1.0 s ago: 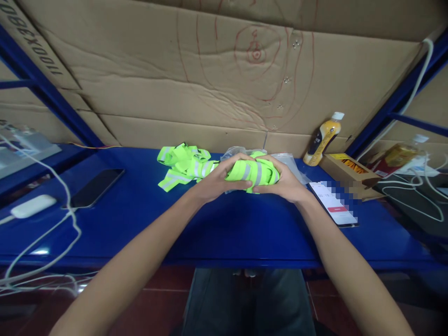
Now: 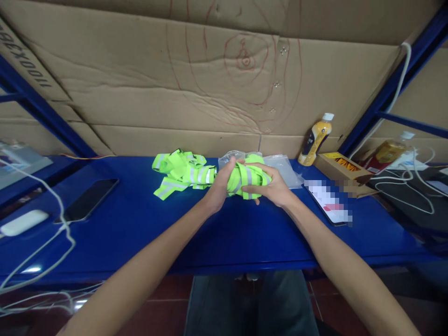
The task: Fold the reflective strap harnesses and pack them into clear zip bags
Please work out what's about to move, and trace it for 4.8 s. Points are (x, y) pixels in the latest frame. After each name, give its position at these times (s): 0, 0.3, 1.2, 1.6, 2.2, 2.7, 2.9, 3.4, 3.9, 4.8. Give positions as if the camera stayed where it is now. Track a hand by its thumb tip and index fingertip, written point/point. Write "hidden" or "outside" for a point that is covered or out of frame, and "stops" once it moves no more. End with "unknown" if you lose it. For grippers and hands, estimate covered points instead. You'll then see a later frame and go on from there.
neon reflective strap harness, folded: (248, 180) (297, 146) (311, 146) (310, 141) (286, 151) (277, 167) (275, 169) (276, 178) (272, 169) (276, 164)
clear zip bag: (281, 169) (281, 169) (280, 171) (267, 163) (227, 175) (234, 166) (237, 165) (239, 163) (234, 156) (235, 166)
left hand: (236, 154)/(247, 167) (262, 187)/(266, 178) (290, 179)/(279, 173) (243, 171)/(254, 165) (260, 177)/(252, 178) (250, 175)/(250, 179) (250, 173)/(248, 176) (254, 164)/(252, 173) (255, 166)/(254, 173) (253, 165)/(250, 172)
right hand: (242, 190)/(240, 165) (291, 144)/(296, 143) (307, 142)/(311, 141) (308, 141)/(306, 139) (282, 155)/(287, 148) (273, 172)/(272, 162) (268, 174)/(269, 161) (272, 183)/(269, 173) (266, 169)/(269, 163) (273, 165)/(273, 161)

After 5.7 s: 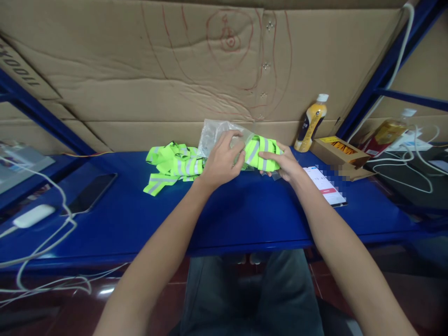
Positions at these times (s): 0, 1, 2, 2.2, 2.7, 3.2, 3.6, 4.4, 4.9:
neon reflective strap harness, folded: (262, 154) (256, 158) (260, 165) (258, 164) (256, 162) (258, 167) (256, 164) (253, 160) (247, 157)
clear zip bag: (222, 139) (222, 153) (229, 162) (227, 160) (227, 161) (228, 165) (225, 163) (222, 162) (226, 161)
left hand: (243, 152)/(245, 154) (245, 171)/(247, 145) (253, 183)/(256, 148) (251, 183)/(251, 147) (251, 179)/(247, 156) (252, 186)/(249, 161) (250, 176)/(252, 155) (251, 174)/(247, 156) (254, 176)/(245, 145)
right hand: (254, 154)/(260, 148) (251, 164)/(252, 149) (252, 158)/(256, 155) (253, 157)/(254, 152) (251, 158)/(254, 152) (253, 167)/(253, 157) (246, 158)/(253, 154) (241, 162)/(250, 151) (239, 168)/(248, 157)

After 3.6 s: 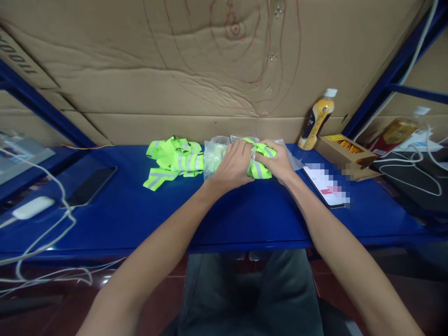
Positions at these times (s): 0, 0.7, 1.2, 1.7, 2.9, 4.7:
neon reflective strap harness, folded: (258, 161) (256, 157) (249, 154) (248, 153) (242, 148) (250, 161)
clear zip bag: (227, 159) (223, 158) (227, 157) (232, 155) (237, 150) (251, 156)
left hand: (252, 173)/(255, 152) (253, 172)/(249, 152) (256, 174)/(247, 140) unknown
right hand: (249, 154)/(256, 150) (244, 158)/(253, 147) (241, 165)/(250, 153) (243, 158)/(251, 161) (243, 157)/(254, 158) (250, 141)/(255, 142)

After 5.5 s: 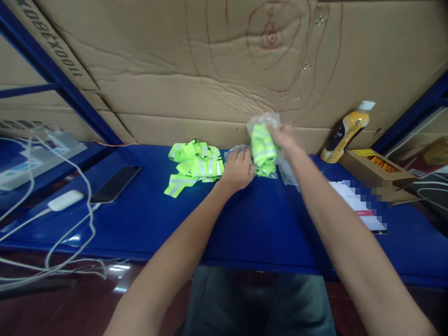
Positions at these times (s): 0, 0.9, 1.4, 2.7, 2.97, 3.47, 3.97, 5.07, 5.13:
clear zip bag: (264, 141) (264, 151) (268, 146) stops
neon reflective strap harness with black buckle: (196, 168) (196, 168) (192, 170) (264, 108) (283, 112) (301, 116) (264, 130) (281, 137) (279, 137)
left hand: (253, 163)/(250, 149) (249, 159)/(248, 150) (240, 157)/(230, 148) (252, 71)/(253, 96) (263, 69)/(269, 101) (283, 132)/(280, 118) (259, 114)/(257, 117) (266, 120)/(259, 128) (260, 111)/(255, 120)
right hand: (264, 122)/(268, 130) (264, 135)/(266, 125) (296, 166)/(306, 163) (261, 81)/(268, 102) (289, 48)/(282, 87) (338, 32)/(314, 64) (289, 83)/(297, 78) unknown

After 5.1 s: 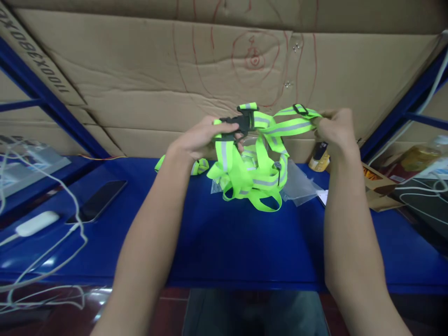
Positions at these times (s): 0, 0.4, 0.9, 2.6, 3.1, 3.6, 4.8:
neon reflective strap harness with black buckle: (255, 159) (255, 167) (260, 167) hidden (247, 163) (236, 188) (248, 189)
left hand: (244, 128)/(240, 135) (259, 135)/(250, 144) (255, 151)/(256, 133) unknown

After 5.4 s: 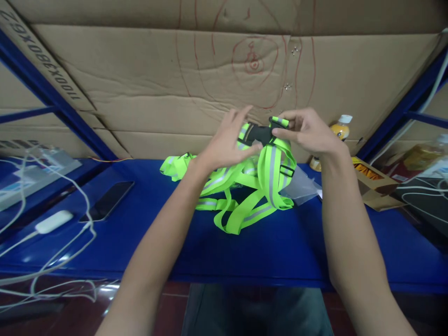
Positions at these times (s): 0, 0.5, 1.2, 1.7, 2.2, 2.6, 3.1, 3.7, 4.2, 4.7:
neon reflective strap harness with black buckle: (249, 179) (247, 179) (247, 179) (247, 179) (245, 179) (242, 174) (241, 171) (244, 168) (248, 170) (247, 165)
left hand: (263, 144)/(258, 116) (264, 118)/(258, 142) (259, 140)/(257, 142) (266, 152)/(260, 143) (253, 130)/(252, 140) (262, 144)/(256, 133) (250, 114)/(251, 131) (258, 127)/(254, 127) (267, 126)/(255, 143) (247, 111)/(244, 122)
right hand: (264, 137)/(273, 134) (260, 137)/(267, 134) (261, 146)/(275, 145) (260, 142)/(271, 141) (255, 140)/(250, 137) (262, 157)/(262, 149) (258, 141)/(259, 142) (252, 151)/(246, 136) (249, 153)/(251, 140) (244, 142)/(259, 133)

